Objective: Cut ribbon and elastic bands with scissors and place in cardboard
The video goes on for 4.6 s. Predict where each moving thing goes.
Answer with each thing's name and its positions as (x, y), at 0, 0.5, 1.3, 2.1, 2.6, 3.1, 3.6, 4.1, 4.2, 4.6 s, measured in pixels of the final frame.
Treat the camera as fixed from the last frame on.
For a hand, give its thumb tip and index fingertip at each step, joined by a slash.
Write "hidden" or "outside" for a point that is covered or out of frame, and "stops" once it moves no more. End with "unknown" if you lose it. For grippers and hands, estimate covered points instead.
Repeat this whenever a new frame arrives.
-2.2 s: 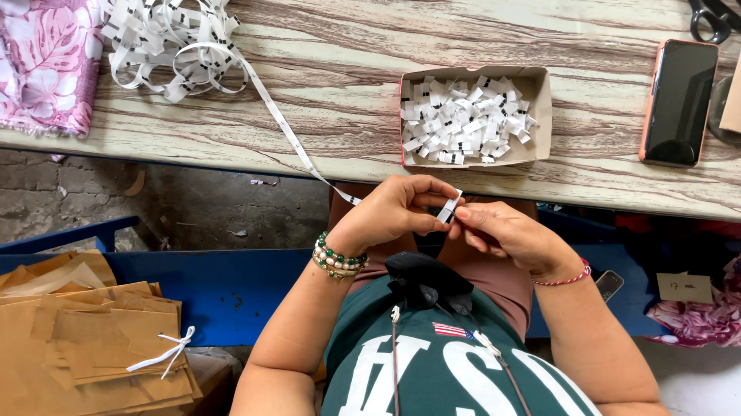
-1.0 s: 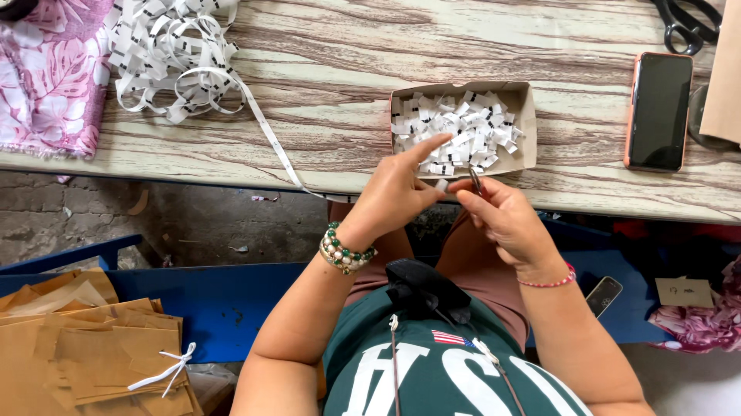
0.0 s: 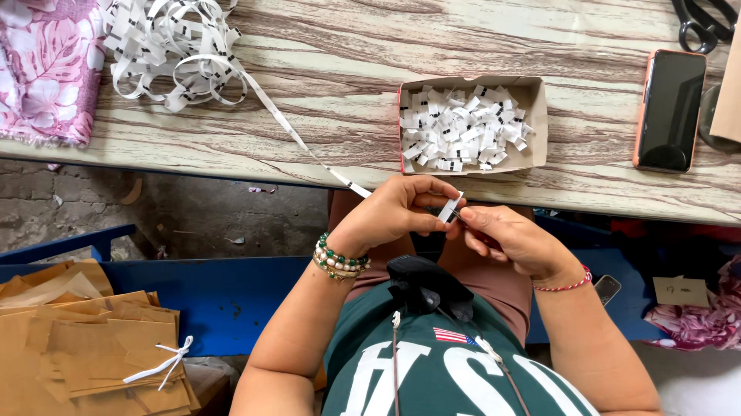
long white label ribbon: (185, 55) (188, 51) (192, 52) (191, 64) (192, 63) (190, 58) (192, 66) (194, 78) stops
small red thread snips: (465, 222) (467, 222) (480, 177) (468, 228) (468, 225) (476, 214) (487, 181) (482, 221) (472, 219) (464, 226)
left hand: (444, 227)/(461, 195) (446, 226)/(465, 193) (448, 205)/(467, 151) (449, 233)/(465, 198) (449, 232)/(466, 200) (441, 183)/(453, 141) (452, 214)/(465, 176) (444, 225)/(459, 191) (445, 226)/(460, 191) (444, 232)/(462, 200)
right hand: (464, 205)/(461, 238) (459, 207)/(458, 237) (459, 190)/(459, 187) (467, 213)/(462, 243) (459, 214)/(458, 242) (482, 204)/(471, 228) (463, 192)/(464, 191) (485, 199)/(469, 220) (476, 210)/(465, 234) (458, 211)/(457, 240)

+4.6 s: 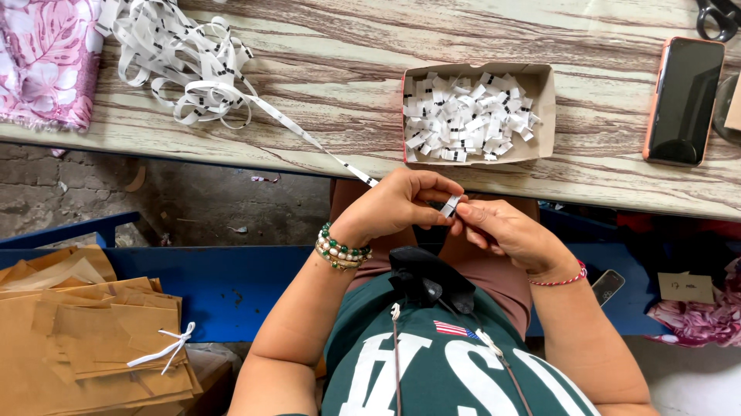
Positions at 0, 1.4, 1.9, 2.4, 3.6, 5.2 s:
long white label ribbon: (191, 65) (194, 63) (192, 70) (199, 75) (204, 65) (216, 16)
small red thread snips: (467, 217) (501, 164) (478, 214) (462, 213) (489, 175) hidden
left hand: (446, 223)/(464, 191) (456, 205)/(466, 177) (445, 208)/(461, 172) (437, 218)/(461, 182) (445, 180)/(468, 122) (177, 10)/outside
right hand: (461, 202)/(459, 232) (477, 171)/(476, 172) (475, 195)/(461, 216) (455, 195)/(452, 226) (476, 180)/(467, 181) outside

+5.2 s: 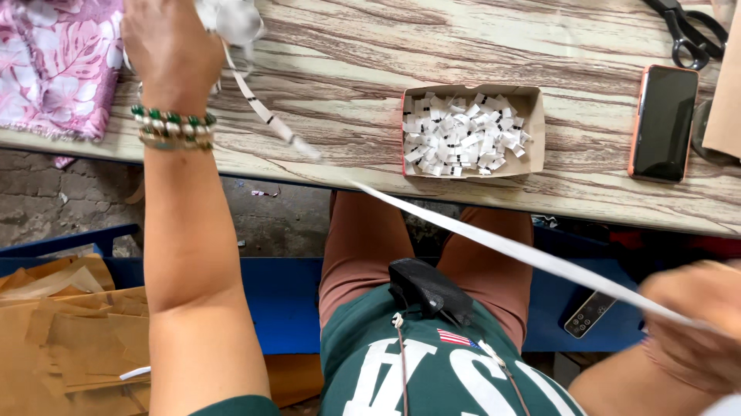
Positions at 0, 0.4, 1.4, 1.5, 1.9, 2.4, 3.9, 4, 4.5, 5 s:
long white label ribbon: (232, 40) (208, 59) (208, 56) (208, 57) (206, 61) (209, 61) (208, 48) (209, 51) (202, 56) (199, 67)
small red thread snips: hidden (517, 202) (495, 223) (481, 226) (467, 236) (468, 238) (493, 203) (493, 193) (484, 182) (462, 229)
left hand: (193, 34)/outside (472, 222)/(495, 183) (451, 232)/(462, 194) (451, 233)/(462, 196) (448, 240)/(463, 204) (447, 240)/(465, 206) (441, 193)/(452, 131) (449, 205)/(462, 142) (449, 227)/(459, 204) (438, 235)/(451, 197)
right hand: outside/(727, 312) (488, 211)/(489, 210) (499, 205)/(477, 218) (485, 218)/(468, 236) (465, 221)/(460, 249) (461, 225)/(460, 250) (482, 210)/(476, 212) (479, 203)/(473, 198) (463, 194)/(465, 194) (463, 218)/(460, 248)

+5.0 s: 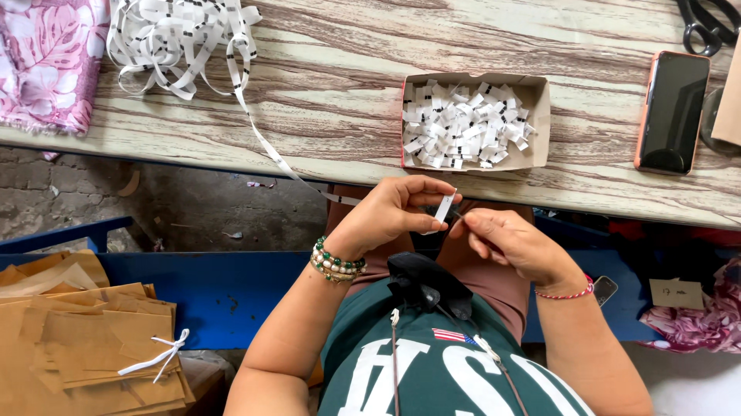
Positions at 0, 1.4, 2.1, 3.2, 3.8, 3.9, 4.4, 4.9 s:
long white label ribbon: (188, 51) (189, 54) (190, 44) (189, 49) (191, 46) (192, 45) (197, 47) (196, 38)
small red thread snips: (467, 222) (464, 227) (482, 210) (490, 175) (467, 224) (468, 227) (467, 229) (475, 218)
left hand: (443, 228)/(456, 189) (441, 233)/(464, 196) (429, 179)/(448, 123) (456, 224)/(465, 195) (447, 230)/(461, 194) (447, 233)/(462, 199) (447, 234)/(465, 201) (448, 189)/(457, 138)
right hand: (468, 210)/(465, 241) (454, 215)/(455, 241) (487, 200)/(473, 218) (470, 184)/(470, 185) (467, 211)/(464, 240) (464, 210)/(464, 242) (457, 216)/(459, 242) (479, 209)/(470, 234)

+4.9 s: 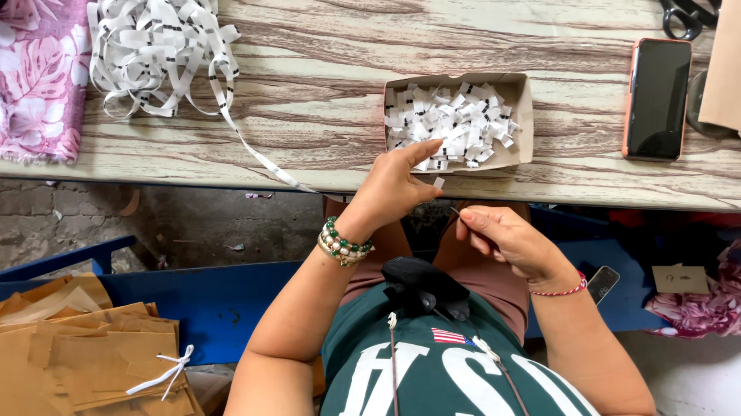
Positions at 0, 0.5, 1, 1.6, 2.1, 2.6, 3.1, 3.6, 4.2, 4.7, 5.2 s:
small red thread snips: (463, 220) (465, 182) (472, 200) (455, 229) (457, 228) (456, 229) (464, 214) (469, 175) (460, 220) (455, 225) (455, 212)
left hand: (433, 192)/(439, 141) (440, 214)/(447, 164) (432, 230)/(443, 197) (433, 236)/(448, 202) (435, 237)/(448, 201) (435, 235)/(449, 203) (433, 190)/(444, 143) (443, 207)/(450, 159) (433, 228)/(445, 194) (432, 232)/(447, 200) (437, 210)/(447, 173)
right hand: (466, 210)/(459, 236) (443, 194)/(444, 193) (474, 182)/(455, 200) (445, 214)/(446, 243) (447, 215)/(448, 243) (444, 216)/(446, 242) (465, 205)/(461, 231) (447, 186)/(449, 184) (462, 211)/(455, 236) (445, 211)/(446, 240) (455, 202)/(451, 230)

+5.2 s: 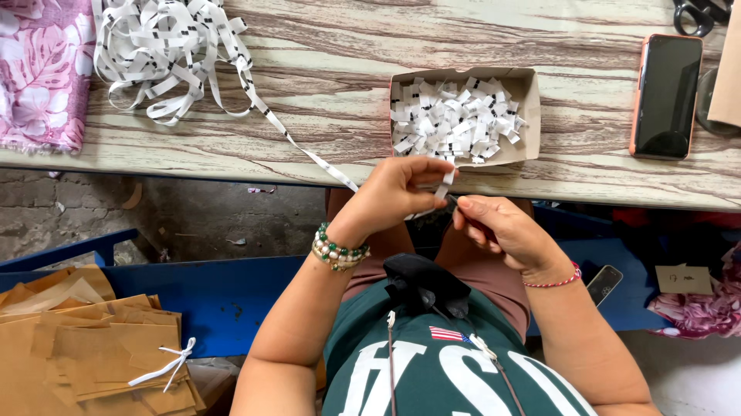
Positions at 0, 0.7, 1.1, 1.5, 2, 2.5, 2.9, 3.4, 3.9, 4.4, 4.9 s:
small red thread snips: (461, 208) (474, 172) (483, 163) (460, 216) (454, 214) (473, 204) (474, 170) (485, 186) (456, 214) (456, 213) (470, 205)
left hand: (444, 205)/(454, 169) (442, 195)/(457, 143) (440, 210)/(452, 181) (438, 221)/(452, 184) (437, 224)/(453, 187) (429, 173)/(442, 125) (451, 195)/(459, 150) (435, 208)/(449, 175) (434, 216)/(450, 182) (435, 218)/(455, 183) (429, 169)/(440, 128)
right hand: (462, 198)/(457, 226) (453, 186)/(452, 181) (464, 173)/(465, 176) (458, 201)/(455, 232) (450, 205)/(450, 233) (476, 192)/(466, 216) (450, 183)/(450, 179) (490, 169)/(470, 186) (452, 197)/(446, 226) (447, 199)/(449, 228) (473, 194)/(464, 222)

